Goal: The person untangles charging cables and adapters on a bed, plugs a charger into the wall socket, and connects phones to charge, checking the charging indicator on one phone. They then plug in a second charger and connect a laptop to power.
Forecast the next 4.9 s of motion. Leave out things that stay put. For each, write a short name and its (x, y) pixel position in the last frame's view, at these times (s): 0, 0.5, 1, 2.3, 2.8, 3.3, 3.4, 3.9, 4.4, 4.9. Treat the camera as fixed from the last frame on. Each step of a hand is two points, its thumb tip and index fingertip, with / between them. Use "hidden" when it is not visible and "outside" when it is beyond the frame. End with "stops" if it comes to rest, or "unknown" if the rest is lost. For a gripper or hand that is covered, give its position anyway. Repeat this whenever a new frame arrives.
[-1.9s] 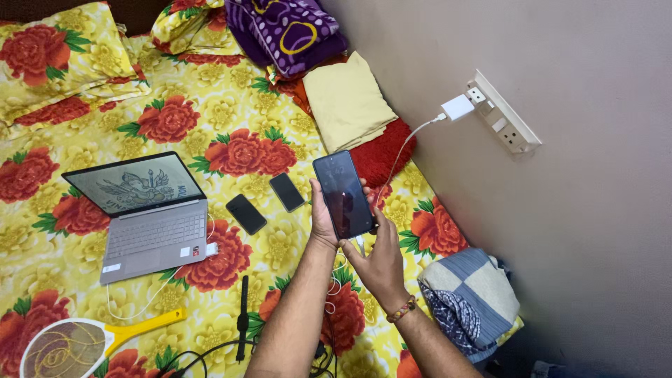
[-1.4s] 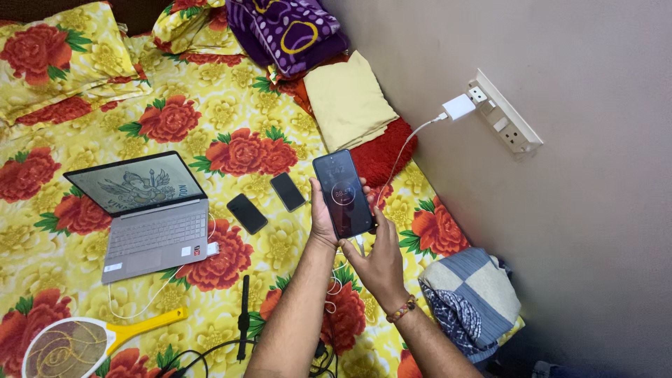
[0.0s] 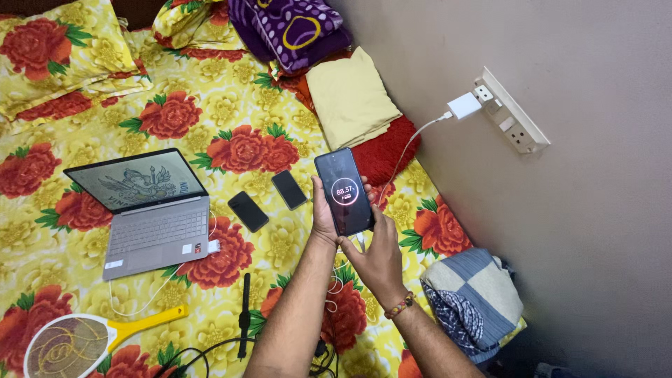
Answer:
dark blue smartphone: (344, 191) (335, 184) (323, 179) (322, 189) (316, 184) (314, 180) (313, 180) (324, 181) stops
smartphone with purple case: (289, 190) (289, 190) (289, 190) (289, 190) (289, 190) (289, 190) (289, 190) (277, 187) (281, 215) (298, 222)
left hand: (310, 175)/(362, 178) (302, 171)/(351, 172) (293, 167)/(339, 166) (302, 236)/(291, 231) (295, 262)/(292, 238) (293, 265)/(291, 238) (293, 263)/(291, 238) (295, 266)/(292, 239) (297, 264)/(287, 243) (312, 286)/(308, 279)
right hand: (340, 241)/(376, 205) (332, 230)/(365, 196) (320, 222)/(352, 189) (322, 213)/(341, 189) (313, 205)/(330, 191) (311, 201)/(331, 181) (310, 201)/(330, 181) (273, 211)/(293, 188) (283, 238)/(296, 214) (345, 299)/(346, 292)

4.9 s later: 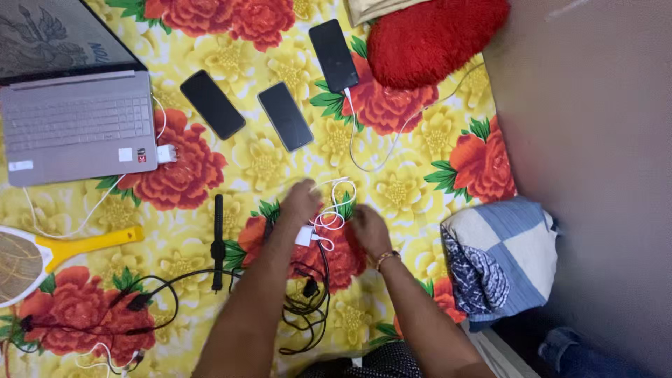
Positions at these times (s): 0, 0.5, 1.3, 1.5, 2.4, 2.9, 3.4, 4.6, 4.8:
white USB charger adapter: (304, 236) (304, 231) (483, 225) (491, 234) (430, 285) (464, 298) (502, 368) (513, 259) (513, 261)
white charging cable: (334, 210) (343, 200) (394, 251) (440, 284) outside outside outside outside outside
left hand: (313, 193)/(309, 183) (311, 179)/(315, 181) (273, 170)/(272, 154) (344, 197)/(312, 165) (446, 323)/(455, 313) (457, 339)/(529, 374) outside (556, 337)/(552, 293) (560, 344)/(554, 296)
right hand: (352, 219)/(355, 209) (308, 253)/(305, 235) (506, 257)/(489, 227) (524, 287)/(510, 238) outside outside outside outside outside

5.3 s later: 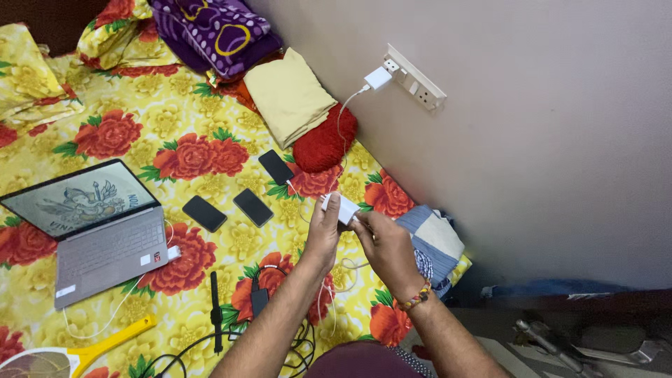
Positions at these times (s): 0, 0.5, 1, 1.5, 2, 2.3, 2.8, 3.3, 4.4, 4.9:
white USB charger adapter: (342, 208) (378, 167) (399, 56) hidden hidden hidden hidden hidden (389, 62) (386, 69)
white charging cable: (349, 273) (348, 268) (426, 177) (386, 131) (388, 128) (386, 127) (386, 127) (384, 127) (377, 127) (374, 132)
left hand: (331, 196)/(341, 199) (362, 182)/(363, 177) (427, 183)/(428, 169) (380, 131)/(374, 121) (379, 103)/(368, 87) (381, 107)/(372, 94) (381, 104)/(374, 97) (380, 102)/(374, 97) (385, 103)/(377, 83) (380, 80)/(380, 90)
right hand: (352, 226)/(359, 216) (378, 178)/(390, 158) (402, 61)/(406, 50) (395, 71)/(399, 65) (395, 73)/(401, 65) (396, 74)/(401, 66) (393, 74)/(396, 64) (391, 72)/(396, 64) (395, 57)/(404, 49) (354, 152)/(355, 147)

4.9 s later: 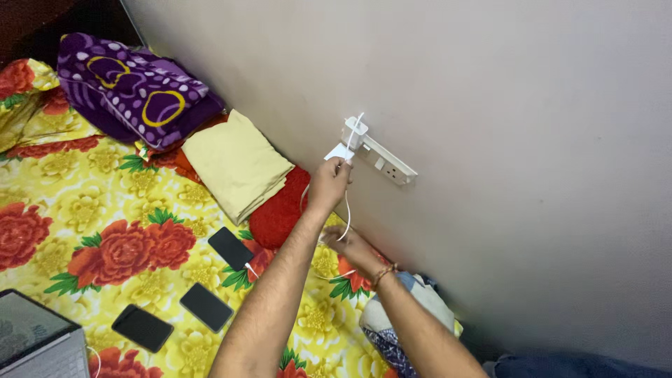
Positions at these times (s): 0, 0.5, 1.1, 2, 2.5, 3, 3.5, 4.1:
smartphone with purple case: (206, 307) (206, 307) (206, 307) (206, 307) (192, 324) (208, 327) outside (283, 377)
white charging cable: (348, 218) (352, 232) (290, 296) (309, 288) (310, 266) (299, 260) (300, 303) outside
left hand: (349, 161)/(350, 169) (330, 300)/(334, 305) (278, 313)/(290, 309) (208, 366)/(205, 372) (203, 330)/(185, 348) (204, 343)/(206, 333) outside outside
right hand: (326, 243)/(325, 232) (380, 212)/(372, 221) outside outside outside/(291, 377) outside/(290, 371) outside outside

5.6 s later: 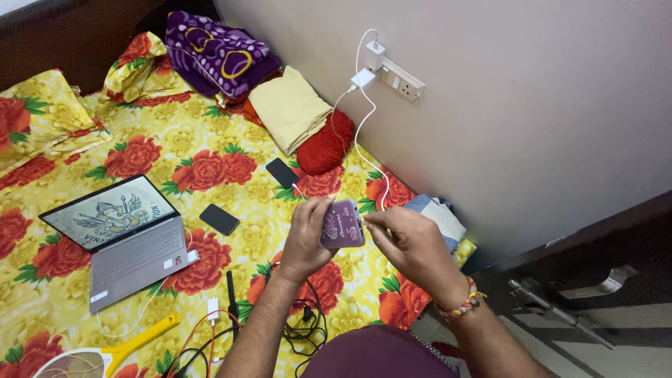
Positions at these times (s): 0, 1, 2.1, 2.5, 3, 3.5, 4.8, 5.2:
smartphone with purple case: (336, 224) (332, 224) (339, 224) (340, 224) (339, 225) (327, 246) (328, 205) (309, 219)
white charging cable: (358, 132) (367, 132) (361, 135) (358, 136) (363, 136) (368, 144) (342, 134) (343, 131)
left hand: (339, 242)/(331, 197) (331, 238)/(330, 196) (332, 234)/(333, 196) (333, 236)/(336, 198) (335, 245)/(334, 197) (330, 219)/(330, 172) (290, 182)/(340, 185) (276, 209)/(302, 199)
right hand: (370, 230)/(369, 219) (393, 219)/(389, 209) (377, 224)/(378, 221) (374, 224)/(379, 221) (372, 235)/(379, 202) (357, 247)/(340, 236) (358, 203)/(321, 215) (324, 233)/(333, 222)

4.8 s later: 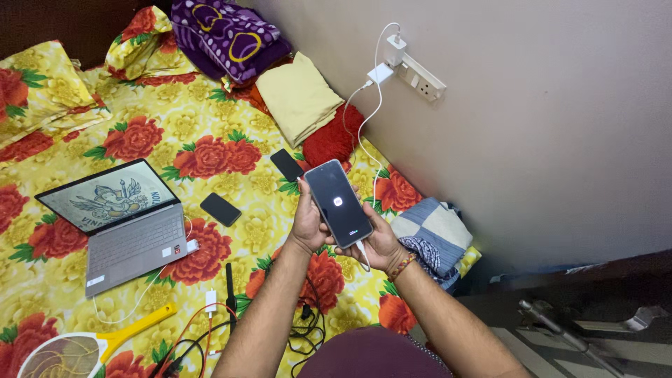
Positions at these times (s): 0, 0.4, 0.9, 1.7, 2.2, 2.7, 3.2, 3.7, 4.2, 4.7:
smartphone with purple case: (338, 203) (315, 213) (337, 200) (360, 174) (357, 181) stops
black smartphone: (220, 209) (220, 209) (220, 209) (220, 209) (220, 209) (220, 209) (212, 216) (217, 221) (254, 246) (279, 253)
white charging cable: (362, 131) (359, 126) (358, 117) (378, 151) (376, 158) stops
left hand: (300, 176)/(352, 182) (282, 201)/(309, 192) (322, 217)/(332, 221) (280, 311)/(280, 312) (244, 260)/(243, 260) (217, 239)/(212, 246) (221, 234)/(220, 241) (223, 234)/(227, 240) (255, 265)/(253, 270) (235, 297)/(228, 290)
right hand: (368, 201)/(330, 212) (330, 229)/(339, 217) (336, 225)/(348, 214) (357, 190)/(372, 183) (331, 255)/(331, 253) (349, 223)/(353, 221) (356, 221)/(357, 222) (313, 281)/(314, 273) (292, 297)/(297, 292) (312, 301)/(318, 296)

